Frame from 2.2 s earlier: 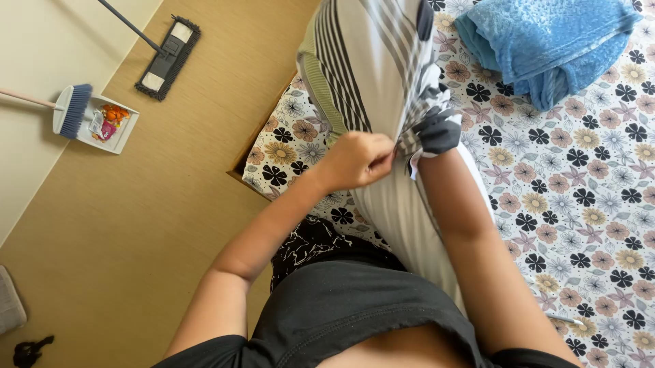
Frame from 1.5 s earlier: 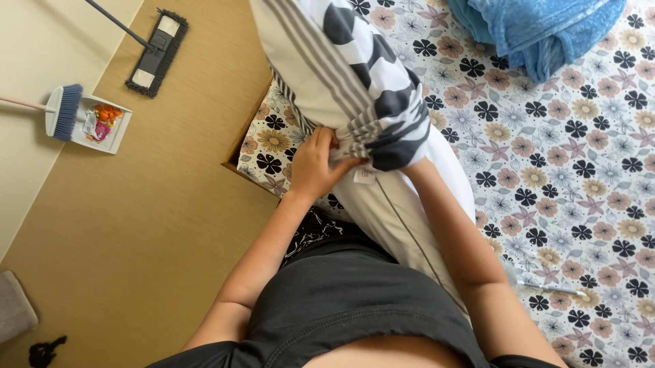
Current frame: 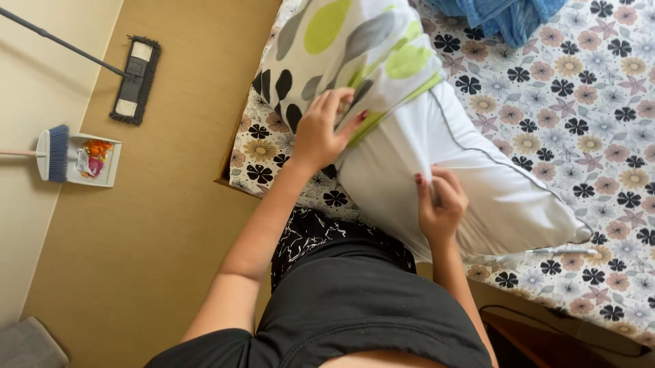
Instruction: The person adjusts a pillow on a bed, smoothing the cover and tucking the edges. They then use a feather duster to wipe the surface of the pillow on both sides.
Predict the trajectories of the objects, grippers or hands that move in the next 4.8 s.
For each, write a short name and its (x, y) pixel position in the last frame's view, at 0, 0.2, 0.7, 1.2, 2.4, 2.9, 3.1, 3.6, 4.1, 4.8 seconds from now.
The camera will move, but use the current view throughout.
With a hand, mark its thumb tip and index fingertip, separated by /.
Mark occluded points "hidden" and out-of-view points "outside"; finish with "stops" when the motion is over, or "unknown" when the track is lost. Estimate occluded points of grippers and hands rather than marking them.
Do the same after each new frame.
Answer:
white pillow: (440, 169) (438, 171) (433, 184) (441, 216) (352, 164) (374, 180) (363, 184) (356, 201) (355, 205) (367, 211)
patterned pillowcase with stripes: (348, 56) (337, 65) (331, 71) (343, 81) (405, 75) (411, 80) (411, 86) (406, 99) (409, 106) (418, 106)
left hand: (365, 116)/(353, 97) (407, 98)/(382, 58) (370, 129)/(369, 120) (448, 145)/(433, 141) (446, 170)/(443, 165) (372, 111)/(379, 81) (374, 109)/(385, 78) (355, 157)/(364, 143) (347, 126)/(355, 114) (330, 148)/(332, 143)
right hand: (424, 172)/(423, 176) (383, 197)/(391, 198) (463, 164)/(457, 129) (439, 152)/(438, 151) (430, 179)/(432, 178) (424, 142)/(440, 129) (393, 134)/(417, 117) (389, 182)/(402, 172) (392, 182)/(396, 171) (423, 185)/(432, 169)

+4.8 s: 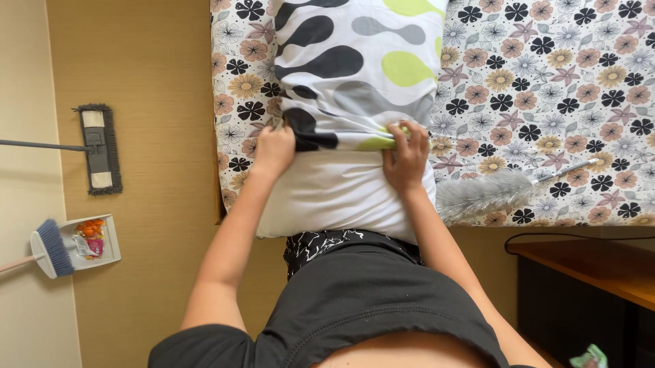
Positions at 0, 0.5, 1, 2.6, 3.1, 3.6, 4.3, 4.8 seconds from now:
white pillow: (343, 189) (326, 176) (334, 198) (250, 227) (322, 218) (305, 226) (290, 264) (306, 254)
patterned pillowcase with stripes: (358, 66) (390, 79) (383, 87) (302, 127) (287, 118) (256, 146) (231, 162) (254, 138)
left hand: (286, 137)/(287, 132) (379, 151)/(376, 142) (326, 119)/(309, 93) (262, 263)/(259, 241) (236, 231)/(232, 220) (256, 182)/(257, 162) (292, 199)/(292, 197) (288, 202)/(288, 193)
right hand: (388, 145)/(391, 128) (408, 152)/(431, 135) (371, 177)/(361, 161) unknown

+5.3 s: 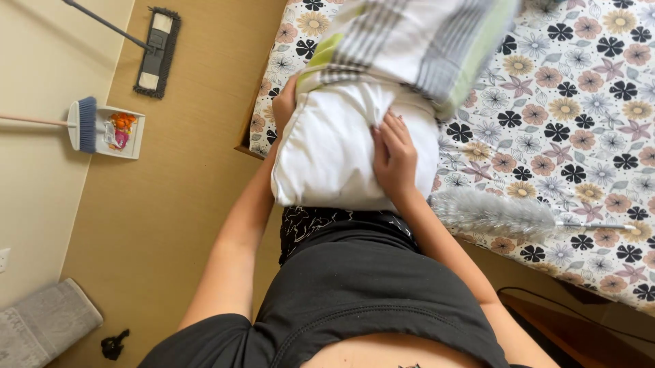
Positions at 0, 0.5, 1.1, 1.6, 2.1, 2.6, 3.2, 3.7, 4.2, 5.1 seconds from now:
white pillow: (343, 143) (341, 132) (346, 155) (363, 168) (382, 169) (377, 167) (366, 180) (323, 179) (357, 205) (361, 209)
patterned pillowcase with stripes: (409, 46) (392, 45) (395, 48) (394, 62) (405, 70) (396, 60) (380, 79) (392, 93) (380, 111) (366, 128)
left hand: (320, 90)/(307, 70) (294, 54)/(303, 41) (328, 113)/(345, 94) (312, 137)/(332, 122) (323, 146)/(333, 121) (317, 140)/(330, 111) (366, 118)/(382, 102) (387, 173)/(399, 166) (279, 171)/(297, 148) (353, 200)/(368, 187)
right hand: (381, 131)/(380, 124) (348, 143)/(354, 117) (349, 113)/(363, 109) (430, 127)/(438, 104) (445, 111)/(450, 99) (444, 124)/(457, 109) (414, 144)/(404, 139) (449, 155)/(477, 131) (430, 199)/(440, 190) (406, 160)/(410, 153)

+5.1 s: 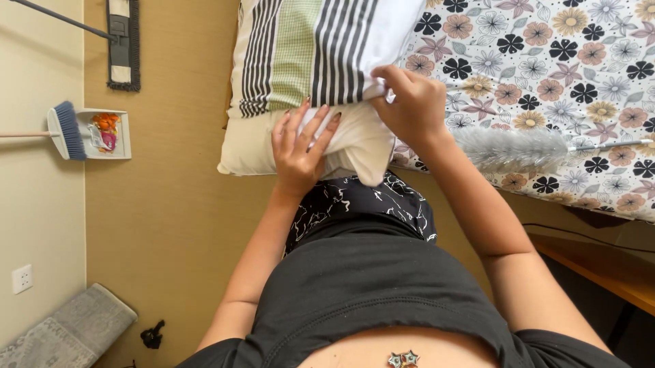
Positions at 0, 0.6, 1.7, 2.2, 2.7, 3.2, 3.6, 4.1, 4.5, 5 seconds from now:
white pillow: (333, 143) (293, 151) (317, 160) (345, 168) (350, 176) (365, 171) (371, 164) (383, 161) hidden hidden
patterned pillowcase with stripes: (322, 51) (330, 66) (365, 73) (357, 85) (362, 96) (385, 94) (383, 97) (395, 99) (399, 101) (384, 101)
left hand: (322, 135)/(335, 117) (352, 147)/(356, 132) (346, 118)/(359, 110) (261, 137)/(271, 126) (268, 140)/(279, 138) (300, 156)/(309, 152) (302, 152)/(308, 147) (301, 141)/(309, 141) (302, 166)/(309, 161) (279, 177)/(289, 178)
right hand: (373, 82)/(375, 73) (403, 148)/(406, 130) (436, 163)/(444, 162) (425, 188)/(432, 166) (433, 162)/(441, 168) (465, 141)/(454, 140) (412, 166)/(389, 169) (351, 152)/(344, 147) (373, 114)/(356, 108) (346, 165)/(352, 144)

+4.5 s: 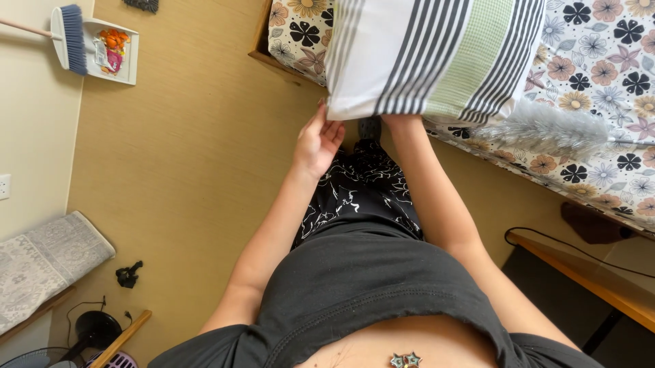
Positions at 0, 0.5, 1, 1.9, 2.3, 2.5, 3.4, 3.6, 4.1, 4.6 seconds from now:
patterned pillowcase with stripes: (430, 56) (414, 56) (420, 61) (399, 63) (408, 64) (407, 68) (425, 66) (417, 64) (404, 56) (394, 51)
left hand: (320, 108)/(327, 105) (295, 113)/(305, 117) (306, 67)/(319, 81) (386, 142)/(395, 113) (383, 138)/(382, 129) (389, 138)/(384, 125) (364, 142)/(357, 119) (342, 118)/(342, 94) (348, 124)/(350, 99) (352, 135)/(342, 126)
right hand: (398, 72)/(380, 65) (358, 126)/(367, 107) (380, 106)/(389, 103) (398, 138)/(399, 123) (402, 148)/(409, 126) (403, 151)/(418, 120) (453, 144)/(474, 119) (446, 140)/(466, 116) (354, 114)/(355, 97) (329, 114)/(317, 103)

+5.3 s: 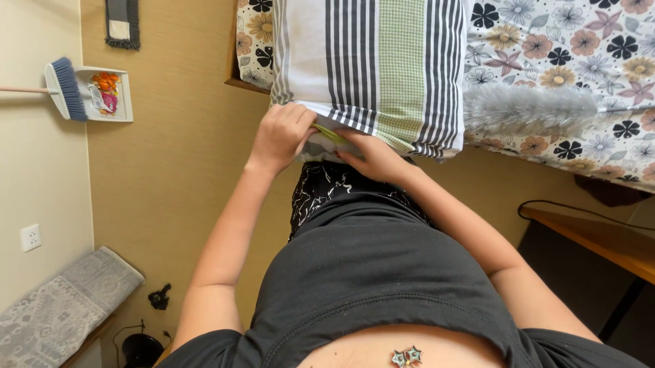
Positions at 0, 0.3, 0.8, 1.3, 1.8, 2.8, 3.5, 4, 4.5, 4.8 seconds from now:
patterned pillowcase with stripes: (368, 72) (372, 72) (381, 83) (383, 78) (379, 82) (366, 79) (366, 84) (373, 85) (370, 80) (372, 80)
left hand: (317, 131)/(309, 122) (334, 147)/(333, 135) (329, 121)/(332, 106) (374, 162)/(374, 152) (402, 177)/(396, 164) (425, 183)/(424, 167) (431, 168)/(419, 163) (423, 170)/(420, 171) (437, 176)/(425, 176) (405, 162)/(388, 161)
right hand: (338, 159)/(331, 136) (346, 164)/(348, 149) (383, 154)/(389, 136) (385, 177)/(387, 156) (436, 152)/(470, 130) (373, 137)/(368, 136) (452, 139)/(450, 131) (455, 140)/(457, 137) (433, 146)/(435, 146) (442, 145)/(453, 145)

